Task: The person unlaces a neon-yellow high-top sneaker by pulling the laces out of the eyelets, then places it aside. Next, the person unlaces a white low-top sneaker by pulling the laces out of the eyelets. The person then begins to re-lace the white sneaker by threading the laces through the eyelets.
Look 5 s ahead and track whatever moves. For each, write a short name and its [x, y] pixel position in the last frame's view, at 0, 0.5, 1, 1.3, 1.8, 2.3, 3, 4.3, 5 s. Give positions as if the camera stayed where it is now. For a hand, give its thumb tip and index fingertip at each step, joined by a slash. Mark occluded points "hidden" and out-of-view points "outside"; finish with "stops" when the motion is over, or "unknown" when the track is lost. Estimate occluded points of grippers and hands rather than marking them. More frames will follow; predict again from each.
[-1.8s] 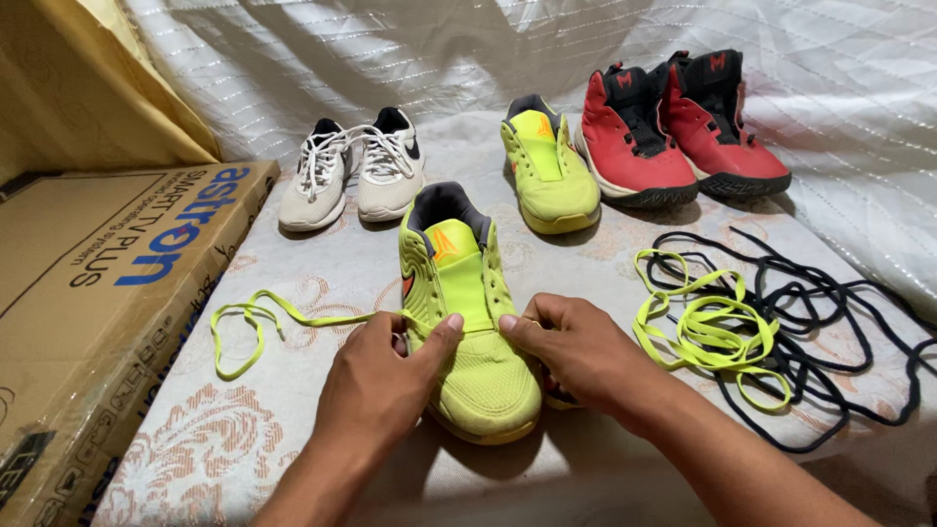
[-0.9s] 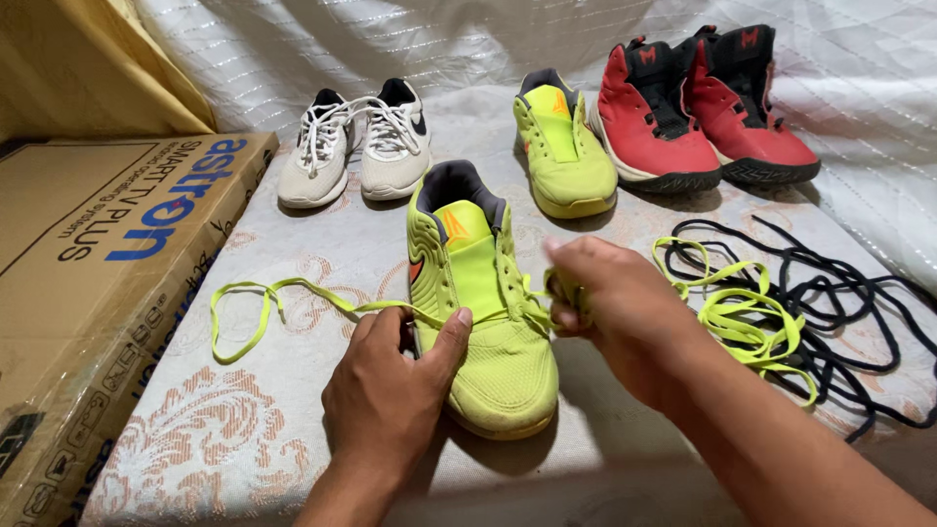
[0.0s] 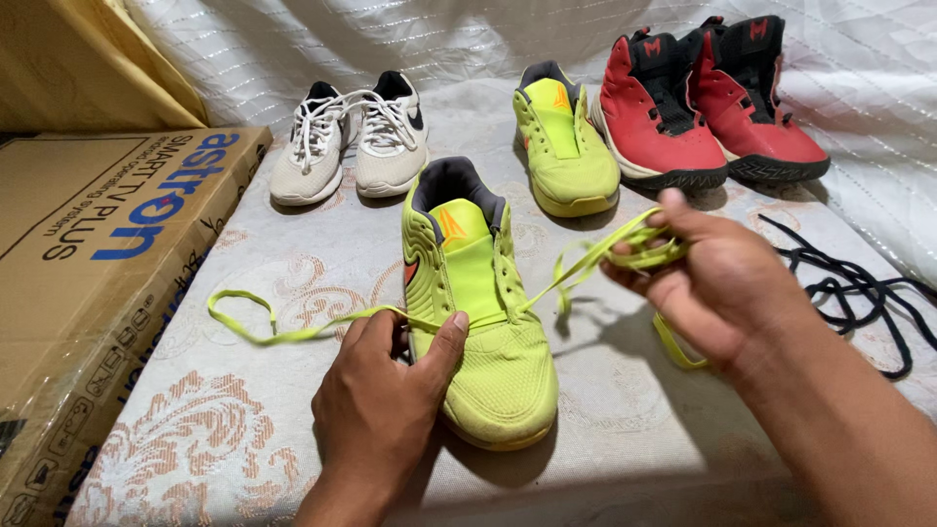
neon-yellow shoelace: [622, 249] [582, 296] [556, 287] [554, 292] [565, 287] [576, 319] [578, 259] [610, 275] [625, 267]
left hand: [463, 322]/[408, 346] [463, 321]/[407, 341] [464, 319]/[407, 336] [458, 322]/[407, 340] [461, 320]/[407, 331] stops
right hand: [677, 193]/[654, 213] [559, 250]/[564, 268] [510, 299]/[536, 301] [544, 290]/[581, 298] [558, 219]/[553, 256] [523, 350]/[551, 349] [617, 218]/[588, 233] [591, 242]/[600, 282] [607, 214]/[615, 258]

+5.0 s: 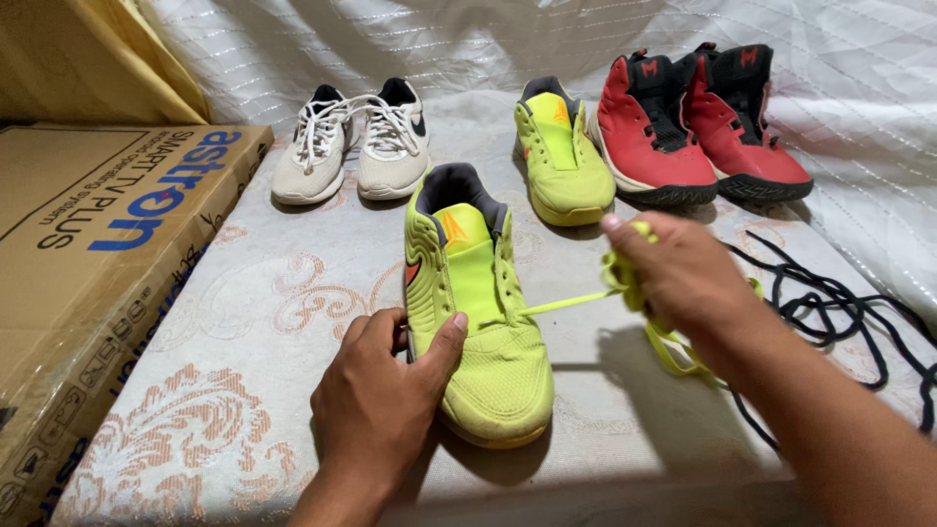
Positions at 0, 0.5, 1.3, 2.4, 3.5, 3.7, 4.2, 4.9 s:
neon-yellow sneaker: [476, 309] [476, 310] [479, 306] [489, 157] stops
neon-yellow shoelace: [624, 272] [742, 209] [714, 309] stops
white low-top sneaker: [392, 145] [392, 145] [392, 145] [392, 145] [379, 144] [385, 150] [431, 293] [499, 344]
white shoelace: [387, 126] [387, 126] [387, 126] [387, 126] [370, 123] [375, 128] [421, 257] [492, 305]
left hand: [461, 322]/[409, 327] [462, 319]/[405, 320] [473, 308]/[436, 335] [466, 149]/[457, 163] [363, 185]/[375, 197] [376, 192]/[391, 208] [422, 380]/[451, 407] [484, 423]/[442, 481]
right hand: [608, 220]/[614, 263] [733, 159]/[729, 188] [736, 231]/[764, 240] [585, 300]/[585, 316] [569, 304]/[576, 322] [572, 299]/[578, 320] [571, 300]/[576, 328] [542, 313]/[545, 311]

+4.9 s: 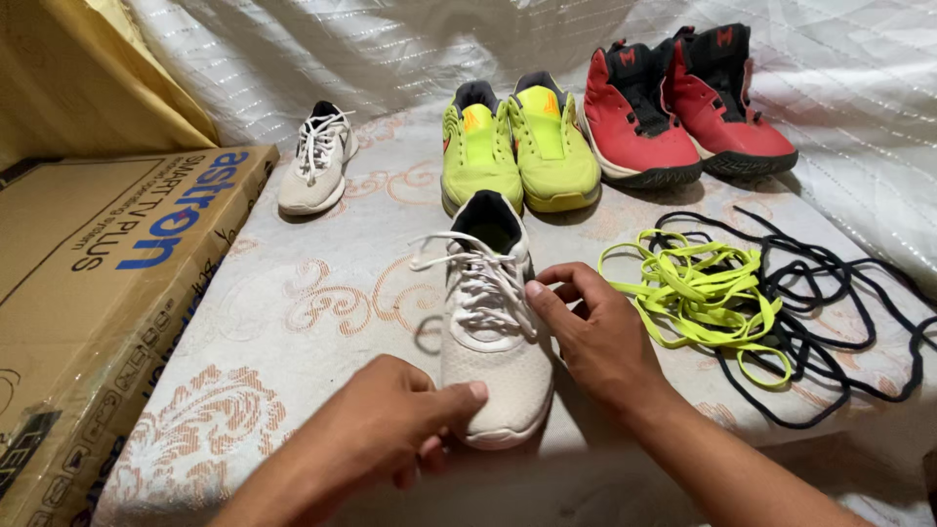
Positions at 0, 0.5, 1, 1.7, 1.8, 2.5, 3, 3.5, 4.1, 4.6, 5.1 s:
white low-top sneaker: [493, 322] [485, 331] [483, 329] [479, 331] [479, 331] [479, 331] [479, 335] [481, 337] [484, 348] stops
white shoelace: [485, 285] [473, 292] [476, 296] [474, 267] [477, 265] [467, 277] [473, 281] [477, 280] [473, 258] [473, 295] [469, 306]
left hand: [481, 393]/[445, 449] [428, 245]/[420, 243] [439, 260]/[432, 256] [349, 188]/[356, 205] [292, 177]/[301, 191] [261, 211]/[264, 220] [468, 272]/[457, 267] [470, 266]/[473, 283] [430, 265]/[417, 289] [340, 200]/[333, 221] [172, 222]/[195, 235]
right hand: [531, 289]/[536, 288] [523, 303]/[537, 319] [526, 300]/[538, 306] [556, 294]/[565, 309] [590, 270]/[590, 290] [641, 232]/[648, 222] [492, 281]/[480, 255] [489, 271]/[500, 275] [516, 250]/[519, 265] [618, 206]/[612, 213] [639, 243]/[617, 247]

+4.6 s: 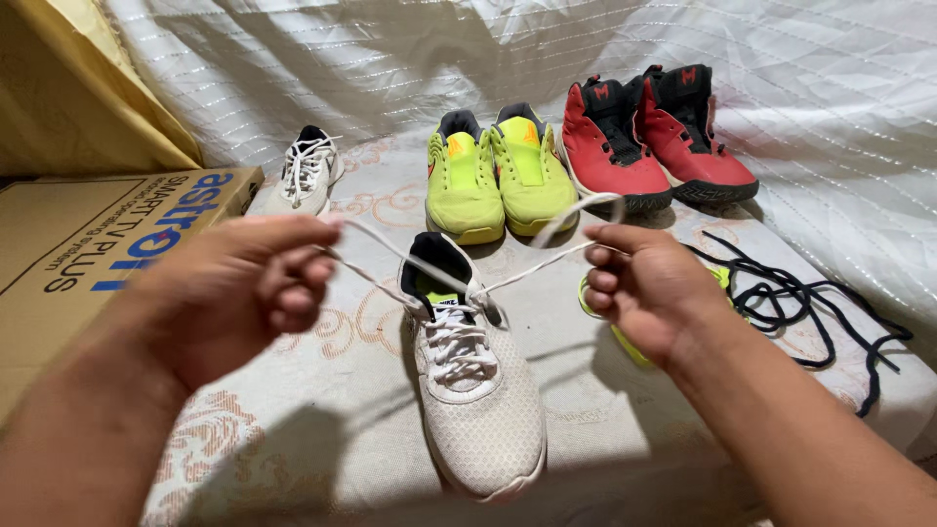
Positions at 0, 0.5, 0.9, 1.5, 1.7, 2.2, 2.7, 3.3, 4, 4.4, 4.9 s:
white low-top sneaker: [471, 366] [471, 366] [471, 366] [464, 369] [465, 371] [455, 356] [451, 349] [451, 346] [452, 349] [460, 345] [451, 353]
white shoelace: [460, 315] [456, 326] [457, 333] [448, 334] [444, 346] [425, 334] [426, 322] [435, 328] [436, 323] [447, 321] [429, 334]
left hand: [331, 222]/[324, 242] [160, 242]/[182, 255] [284, 293]/[295, 301] [434, 334]/[415, 372] [431, 350]/[408, 393] [421, 331]/[406, 363] [410, 317]/[410, 346] [420, 323]/[411, 362] [420, 306]/[409, 349] [436, 300]/[417, 342] [418, 345]/[396, 377]
right hand: [599, 230]/[593, 236] [619, 265]/[599, 268] [558, 303]/[546, 321] [452, 301]/[453, 295] [432, 311]/[441, 295] [416, 312]/[426, 312] [435, 322]/[440, 352] [445, 329]/[447, 351] [429, 357]/[431, 358] [439, 350]/[441, 356] [436, 348]/[437, 364]

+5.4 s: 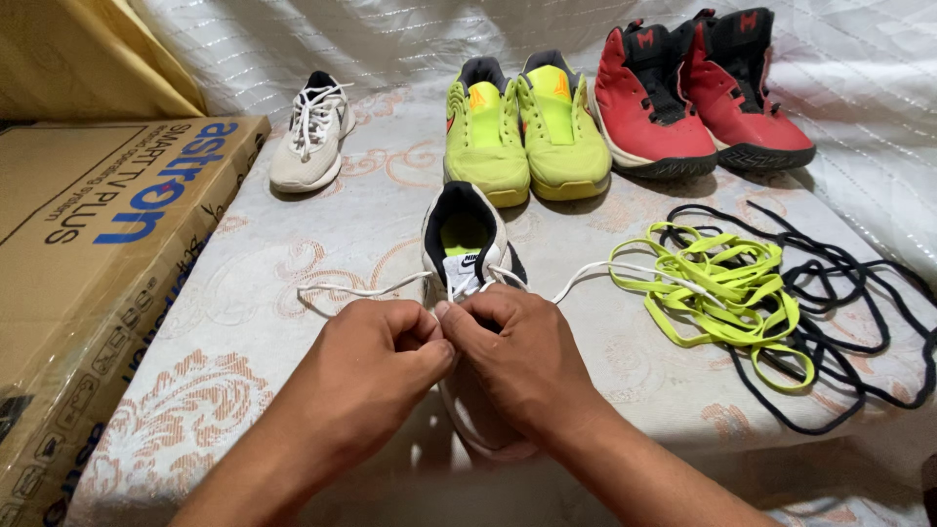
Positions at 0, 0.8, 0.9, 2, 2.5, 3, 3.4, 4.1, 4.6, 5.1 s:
white shoelace: [451, 305] [453, 294] [450, 298] [461, 302] [433, 319] [409, 292] [420, 296] [437, 305] stops
left hand: [447, 347]/[431, 371] [439, 292]/[424, 329] [435, 303]/[417, 342] [430, 315]/[448, 302] [416, 310]/[439, 329] [395, 293]/[415, 301] [404, 278]/[413, 315] [448, 280]/[423, 342] [429, 297]/[419, 353] [442, 309]/[436, 357]
right hand: [446, 307]/[452, 329] [462, 310]/[462, 331] [462, 311]/[458, 334] [458, 320]/[468, 334] [463, 294]/[461, 339] [452, 302]/[461, 331] stops

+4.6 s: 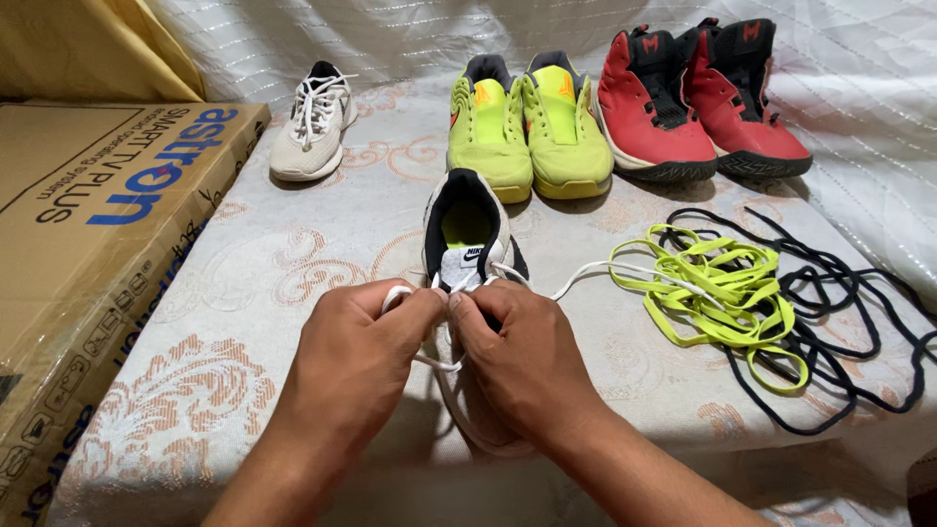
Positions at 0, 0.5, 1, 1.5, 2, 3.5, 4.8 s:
white low-top sneaker: [474, 315] [473, 318] [506, 327] [506, 327] [505, 318] [493, 309] [496, 304]
white shoelace: [441, 307] [444, 303] [462, 247] [596, 266] [549, 295] [569, 276] [525, 269]
left hand: [437, 294]/[425, 350] [451, 306]/[443, 355] [504, 267]/[512, 279] [480, 274]/[484, 288] [499, 262]/[477, 243] [514, 257]/[518, 304] [503, 269]/[490, 298]
right hand: [458, 298]/[463, 327] [462, 300]/[467, 334] [499, 217]/[433, 272] [623, 209]/[616, 236] [589, 243]/[592, 253] [507, 293]/[522, 316] [504, 290]/[524, 321]

